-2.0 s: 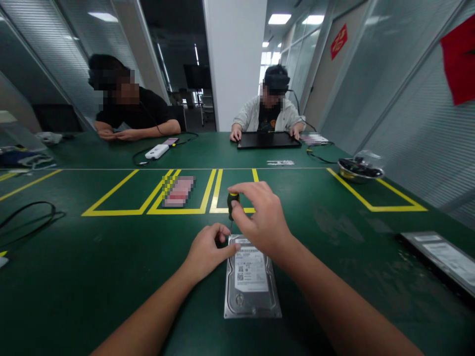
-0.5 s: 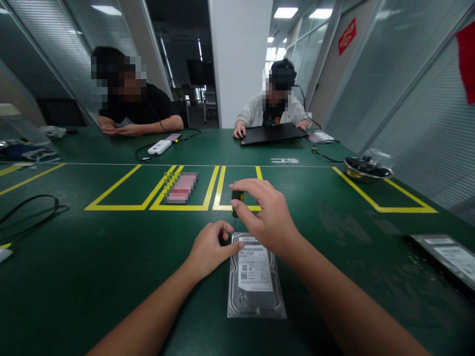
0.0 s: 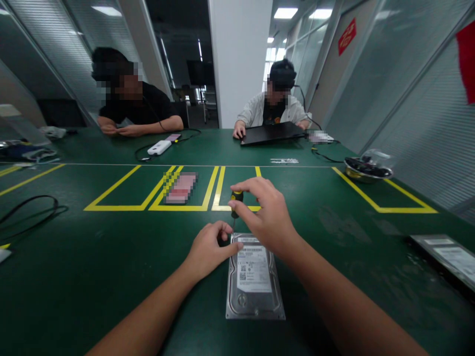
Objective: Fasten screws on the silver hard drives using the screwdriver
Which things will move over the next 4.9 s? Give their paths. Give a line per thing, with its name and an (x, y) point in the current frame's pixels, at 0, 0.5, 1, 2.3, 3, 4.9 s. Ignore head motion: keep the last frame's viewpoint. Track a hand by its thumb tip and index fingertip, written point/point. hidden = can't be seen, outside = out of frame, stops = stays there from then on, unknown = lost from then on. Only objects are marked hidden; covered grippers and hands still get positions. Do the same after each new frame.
black and yellow screwdriver: (236, 203) (233, 203) (238, 205) (296, 229) (291, 256) (295, 264)
left hand: (240, 244)/(230, 236) (240, 244)/(230, 236) (239, 245)/(230, 237) (248, 263)/(239, 222) (249, 263)/(239, 222) (249, 256)/(237, 219)
right hand: (235, 202)/(231, 192) (242, 199)/(228, 190) (234, 201)/(231, 191) (295, 234)/(299, 239) (294, 286)/(284, 269) unknown

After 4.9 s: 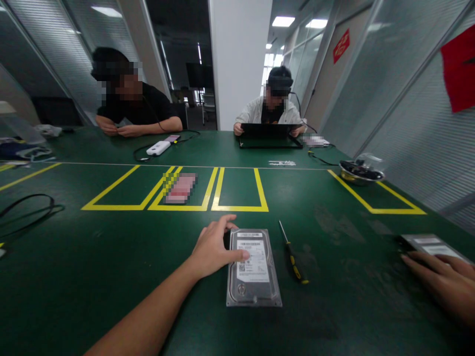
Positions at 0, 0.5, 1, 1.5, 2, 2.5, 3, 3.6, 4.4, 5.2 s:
black and yellow screwdriver: (292, 261) (292, 261) (292, 261) (292, 261) (292, 261) (292, 261) (292, 261) (292, 261) (286, 231) (279, 231)
left hand: (248, 254)/(236, 218) (248, 255)/(237, 218) (248, 255)/(238, 217) (247, 255)/(239, 217) (244, 255)/(237, 215) (241, 249)/(240, 220) (257, 259)/(262, 259) (255, 254)/(261, 255) (246, 249)/(249, 254) (245, 242)/(247, 246)

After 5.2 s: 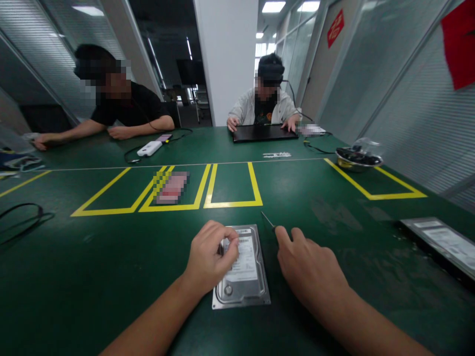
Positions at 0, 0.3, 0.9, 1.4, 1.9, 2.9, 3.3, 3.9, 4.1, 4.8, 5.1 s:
black and yellow screwdriver: (272, 224) (273, 225) (291, 215) (289, 209) (281, 188) (267, 192) (267, 192) (268, 193) (269, 193) (257, 196) (256, 196)
left hand: (234, 239)/(236, 242) (233, 236)/(235, 240) (221, 225)/(223, 229) (212, 216)/(211, 219) (206, 212)/(211, 217) (203, 213)/(204, 229) (204, 213)/(204, 229) (204, 212)/(205, 228) (205, 212)/(205, 229) (204, 215)/(203, 228) (202, 217)/(200, 230)
right hand: (287, 245)/(280, 238) (282, 242)/(280, 237) (290, 214)/(291, 208) (291, 205)/(301, 188) (280, 175)/(284, 160) (265, 186)/(268, 174) (265, 187)/(267, 176) (266, 186)/(271, 177) (266, 186)/(270, 177) (258, 186)/(254, 178) (257, 188)/(253, 181)

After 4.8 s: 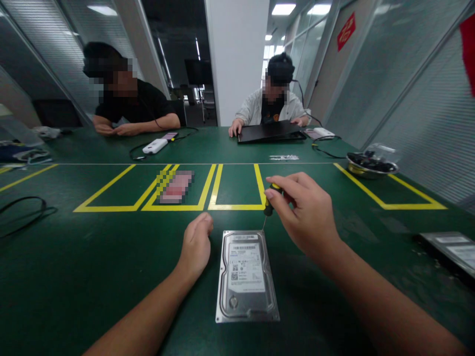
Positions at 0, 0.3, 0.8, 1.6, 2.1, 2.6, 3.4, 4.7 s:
left hand: (209, 218)/(207, 232) (206, 219)/(205, 234) (208, 222)/(214, 230) (212, 219)/(219, 222) stops

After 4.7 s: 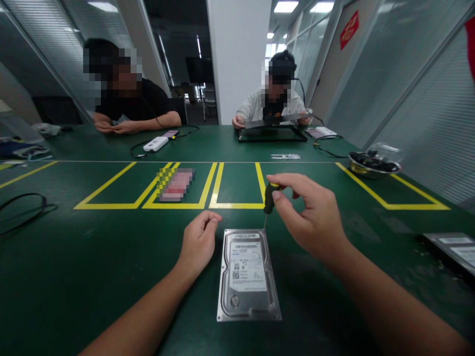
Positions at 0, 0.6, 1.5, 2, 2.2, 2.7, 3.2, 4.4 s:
black and yellow screwdriver: (270, 199) (273, 199) (273, 197) (274, 199) (273, 199) (273, 198) (284, 196) (275, 198)
right hand: (277, 193)/(267, 182) (275, 192)/(273, 182) (278, 190)/(273, 176) (272, 193)/(275, 184) (271, 193)/(275, 184) (270, 194)/(272, 185) (281, 191)/(284, 182) (273, 190)/(275, 187)

